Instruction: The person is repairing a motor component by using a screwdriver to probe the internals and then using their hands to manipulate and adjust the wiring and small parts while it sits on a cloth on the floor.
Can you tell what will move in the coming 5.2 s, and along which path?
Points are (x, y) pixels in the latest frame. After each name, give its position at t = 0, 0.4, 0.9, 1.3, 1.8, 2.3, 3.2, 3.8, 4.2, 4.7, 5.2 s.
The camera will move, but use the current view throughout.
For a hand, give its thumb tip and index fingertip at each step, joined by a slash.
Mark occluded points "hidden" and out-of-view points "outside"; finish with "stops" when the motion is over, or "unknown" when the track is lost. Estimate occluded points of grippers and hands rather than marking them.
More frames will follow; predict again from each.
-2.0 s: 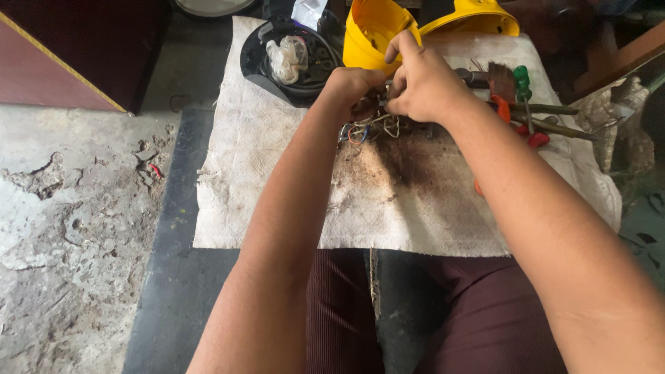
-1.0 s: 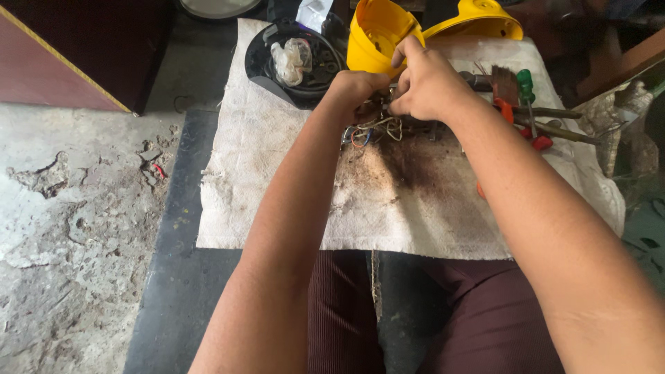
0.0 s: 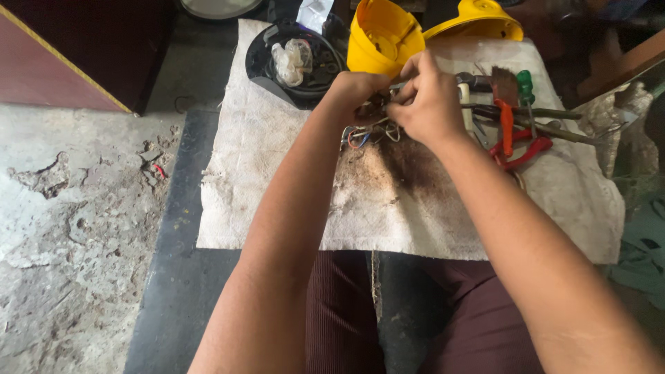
left hand: (388, 81)/(385, 88) (388, 82)/(385, 89) (386, 82)/(386, 91) (386, 82)/(386, 90) (380, 83)/(384, 89) stops
right hand: (393, 105)/(406, 75) (391, 107)/(407, 82) (395, 101)/(411, 82) (391, 106)/(398, 84) (390, 108)/(395, 90) (389, 110)/(394, 93) (392, 110)/(396, 90) (394, 107)/(398, 101) (396, 106)/(397, 99) (397, 104)/(403, 101) (397, 112)/(401, 107)

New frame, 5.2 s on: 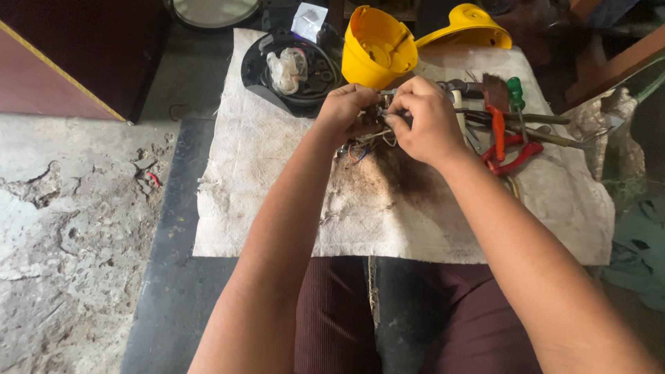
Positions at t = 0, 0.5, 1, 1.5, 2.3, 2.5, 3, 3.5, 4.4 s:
left hand: (373, 95)/(374, 96) (373, 95)/(375, 96) (373, 96)/(376, 97) (374, 97)/(375, 98) (377, 100)/(378, 98) (379, 104)/(379, 101) (368, 114)/(373, 105) (372, 109)/(376, 101) (373, 109)/(377, 98)

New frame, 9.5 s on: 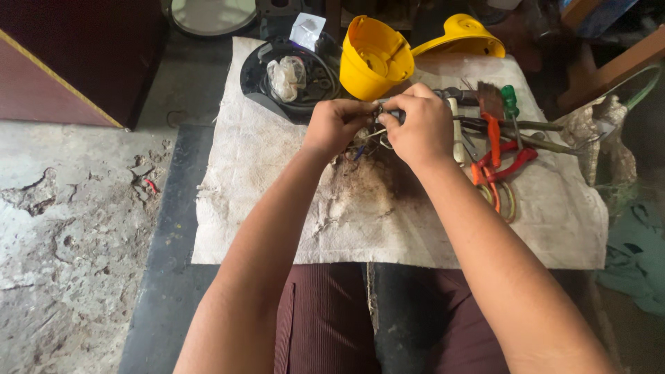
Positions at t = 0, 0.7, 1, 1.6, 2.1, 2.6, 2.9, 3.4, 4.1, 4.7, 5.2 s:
gray electric motor with wires: (381, 119) (383, 125) (383, 123) (383, 119) (381, 118) (382, 119) (381, 117) (382, 117) (381, 119) (395, 128) (395, 129)
left hand: (369, 121)/(373, 104) (369, 128)/(373, 115) (371, 135)/(373, 114) (374, 129)/(376, 109) stops
right hand: (381, 118)/(386, 108) (382, 125)/(388, 118) (383, 120)/(388, 116) (383, 118)/(394, 121) (380, 118)/(390, 123) (384, 119)/(394, 125) (384, 118)/(392, 121) (382, 116)/(396, 116) (380, 114)/(385, 107) (389, 122)/(386, 106) (388, 125)/(388, 112)

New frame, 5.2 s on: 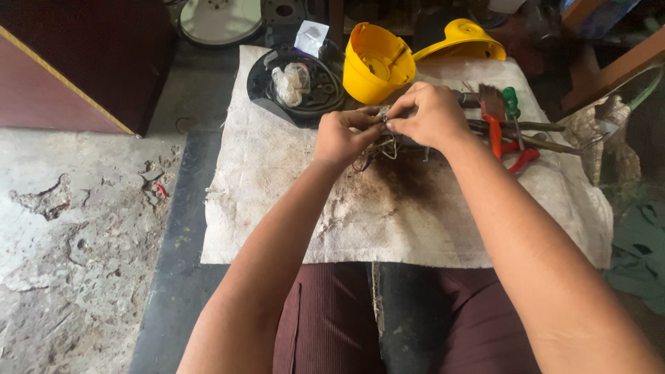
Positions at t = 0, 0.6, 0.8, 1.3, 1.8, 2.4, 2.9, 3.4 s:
gray electric motor with wires: (398, 131) (398, 127) (399, 126) (398, 128) (400, 127) (410, 123) stops
right hand: (391, 126)/(391, 114) (389, 126)/(386, 107) (389, 125)/(387, 109) (389, 124)/(387, 112) (390, 114)/(392, 108) (421, 102)/(417, 90) (513, 132)/(512, 116) (507, 182)/(499, 137)

